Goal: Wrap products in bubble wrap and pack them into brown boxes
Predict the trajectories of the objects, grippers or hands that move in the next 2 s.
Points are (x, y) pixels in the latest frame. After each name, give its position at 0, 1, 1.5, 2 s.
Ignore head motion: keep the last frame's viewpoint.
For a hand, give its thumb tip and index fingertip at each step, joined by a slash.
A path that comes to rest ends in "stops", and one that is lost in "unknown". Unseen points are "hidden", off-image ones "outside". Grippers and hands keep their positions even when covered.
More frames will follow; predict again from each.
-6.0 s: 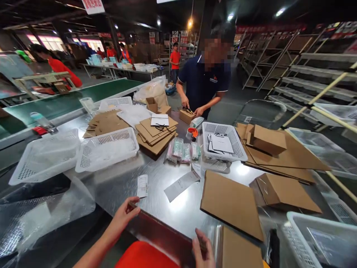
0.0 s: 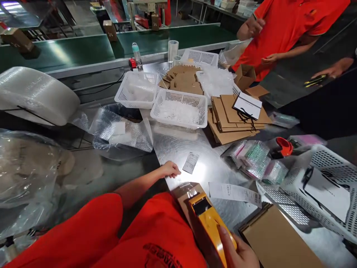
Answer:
yellow tape dispenser: hidden hidden (212, 227) outside
small brown cardboard box: (189, 205) (192, 209) (198, 222) (204, 221)
left hand: (186, 176)/(180, 176) (184, 211)/(191, 185) (182, 218)/(206, 190) (179, 203)/(200, 183)

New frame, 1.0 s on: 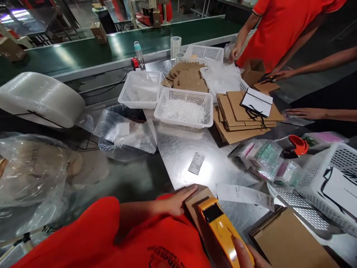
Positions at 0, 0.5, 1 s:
yellow tape dispenser: hidden (221, 233) outside
small brown cardboard box: (200, 212) (206, 227) (212, 225)
left hand: (191, 214)/(198, 187) (189, 222)/(214, 193) (186, 206)/(207, 185)

